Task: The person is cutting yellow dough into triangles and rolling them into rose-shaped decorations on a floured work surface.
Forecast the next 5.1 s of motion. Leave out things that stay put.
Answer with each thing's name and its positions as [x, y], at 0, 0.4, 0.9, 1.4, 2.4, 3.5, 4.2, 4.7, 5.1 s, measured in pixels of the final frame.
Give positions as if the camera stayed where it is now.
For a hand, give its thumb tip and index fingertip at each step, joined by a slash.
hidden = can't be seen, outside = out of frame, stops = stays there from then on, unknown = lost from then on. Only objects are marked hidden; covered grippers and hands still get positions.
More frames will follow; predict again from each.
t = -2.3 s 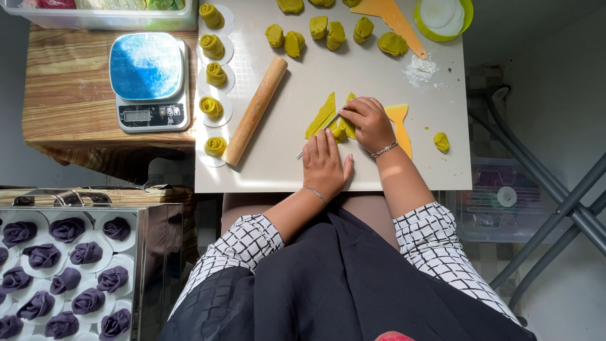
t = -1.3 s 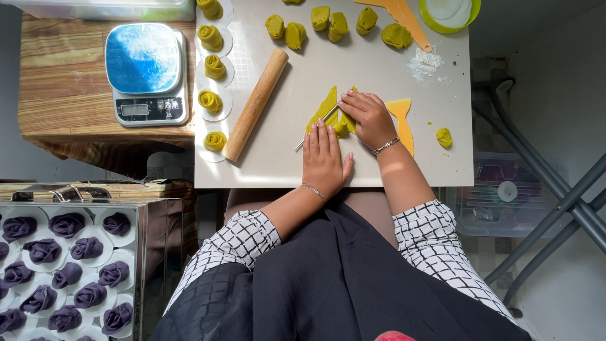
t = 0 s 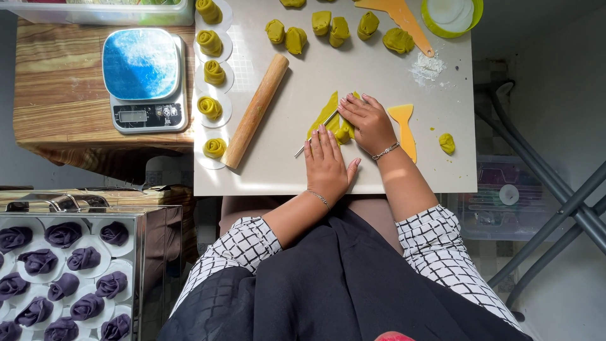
left hand: [360, 160]/[331, 133] [361, 156]/[329, 131] [360, 150]/[324, 127] [359, 154]/[326, 129] [362, 157]/[329, 132] [359, 154]/[325, 130] [352, 143]/[315, 121] [348, 140]/[312, 119] [354, 153]/[324, 131]
right hand: [351, 115]/[337, 110] [351, 114]/[335, 107] [349, 111]/[330, 104] [349, 112]/[335, 106] [356, 114]/[337, 108] [357, 112]/[339, 105] [345, 109]/[330, 102] [345, 105]/[327, 98] [362, 108]/[346, 99]

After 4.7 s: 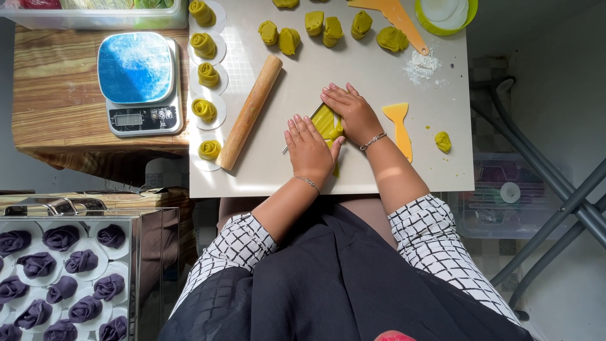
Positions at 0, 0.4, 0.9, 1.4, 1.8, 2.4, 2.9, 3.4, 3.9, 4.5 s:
thin metal rod: [308, 120] [315, 125] [319, 129] [325, 134] [325, 138] [321, 133] [320, 132] [319, 131] [315, 125] [317, 130]
left hand: [342, 140]/[306, 120] [348, 153]/[318, 131] [351, 160]/[328, 133] [356, 167]/[332, 141] [358, 172]/[334, 145] [358, 164]/[325, 135] [350, 158]/[323, 133] [351, 165]/[331, 138] [350, 153]/[320, 127] [351, 159]/[323, 135]
right hand: [338, 105]/[320, 98] [355, 107]/[338, 98] [354, 114]/[337, 110] [358, 114]/[343, 117] [356, 119]/[346, 122] [352, 121]/[337, 116] [351, 122]/[342, 121] [350, 122]/[340, 121] [350, 117]/[334, 111] [356, 119]/[342, 116]

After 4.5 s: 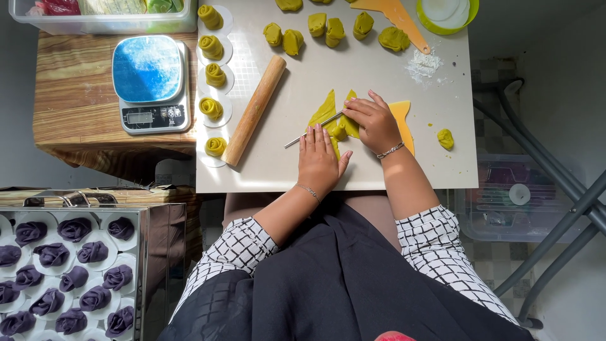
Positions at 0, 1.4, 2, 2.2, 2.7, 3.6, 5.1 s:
thin metal rod: [319, 126] [316, 120] [312, 112] [315, 118] [312, 109] [315, 104] [359, 80]
left hand: [351, 154]/[325, 132] [343, 145]/[320, 122] [338, 133]/[312, 114] [341, 144]/[316, 124] [339, 131]/[311, 110] [336, 120]/[317, 101] [330, 107]/[332, 93]
right hand: [357, 115]/[343, 113] [354, 116]/[343, 111] [352, 109]/[335, 99] [355, 115]/[341, 109] [351, 106]/[334, 96] [357, 106]/[341, 92] [391, 90]/[390, 94]

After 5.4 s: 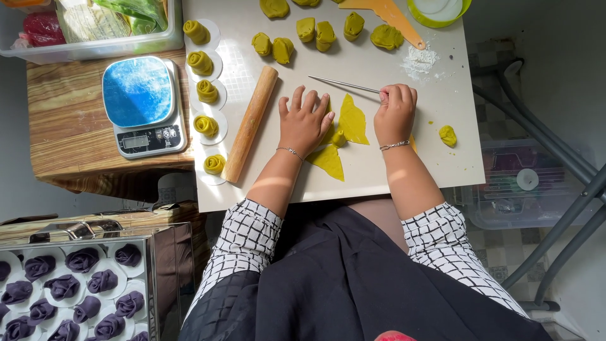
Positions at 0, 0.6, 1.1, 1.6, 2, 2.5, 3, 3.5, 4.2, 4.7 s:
thin metal rod: [349, 84] [351, 87] [351, 87] [355, 84] [359, 77] [352, 91] [334, 152] [335, 159] [334, 154] [333, 152]
left hand: [331, 113]/[327, 98] [332, 113]/[329, 97] [330, 111]/[328, 97] [331, 120]/[332, 99] [326, 145]/[315, 118] [319, 156]/[307, 128] [303, 152]/[286, 124] [320, 171]/[321, 145] stops
right hand: [384, 91]/[383, 95] [385, 92]/[384, 96] [387, 92]/[385, 96] [388, 94]/[382, 94] [394, 95]/[388, 95] [388, 119]/[383, 119] [366, 165]/[365, 165] [366, 168]/[363, 168] [371, 167]/[357, 159] [370, 161]/[354, 151]

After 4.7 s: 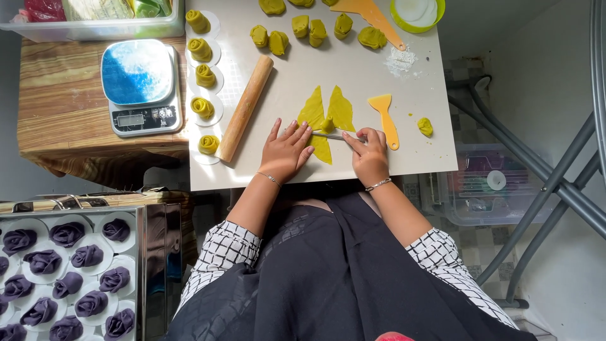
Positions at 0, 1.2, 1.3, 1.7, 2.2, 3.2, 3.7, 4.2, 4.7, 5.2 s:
thin metal rod: [324, 134] [321, 140] [322, 142] [324, 140] [323, 145] [325, 146] [325, 147] [322, 149] [322, 153] [321, 156]
left hand: [313, 149]/[311, 129] [315, 157]/[312, 139] [315, 158]/[312, 141] [319, 157]/[312, 134] [314, 158]/[310, 144] [325, 167]/[315, 145] [325, 166]/[314, 146] [332, 171]/[315, 146] [325, 177]/[314, 153] [323, 181]/[314, 159]
right hand: [357, 145]/[343, 135] [355, 142]/[349, 142] [355, 142]/[348, 144] [362, 145]/[350, 142] [355, 149]/[348, 150] [351, 149]/[344, 150] [353, 146]/[344, 146] [353, 150]/[344, 152] [358, 158]/[345, 157] [358, 161]/[346, 162]

